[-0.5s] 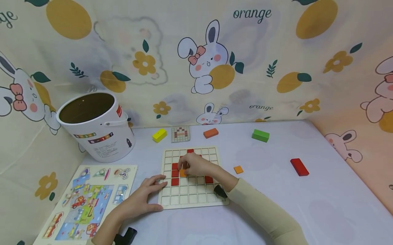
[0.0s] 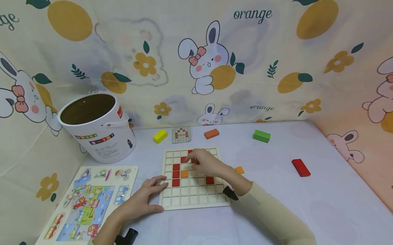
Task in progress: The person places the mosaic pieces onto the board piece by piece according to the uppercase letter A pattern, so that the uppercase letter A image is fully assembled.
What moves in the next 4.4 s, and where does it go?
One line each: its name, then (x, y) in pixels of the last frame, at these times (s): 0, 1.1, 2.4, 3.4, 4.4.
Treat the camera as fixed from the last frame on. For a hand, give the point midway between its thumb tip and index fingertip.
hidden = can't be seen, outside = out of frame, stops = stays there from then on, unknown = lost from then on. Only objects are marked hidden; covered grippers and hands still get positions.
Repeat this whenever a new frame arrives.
orange square mosaic tile: (239, 170) (240, 172) (192, 172) stops
orange square mosaic tile: hidden (235, 184) (235, 184) (235, 184) (223, 176)
right hand: (192, 165) (242, 173) (194, 171) (231, 174) (227, 176)

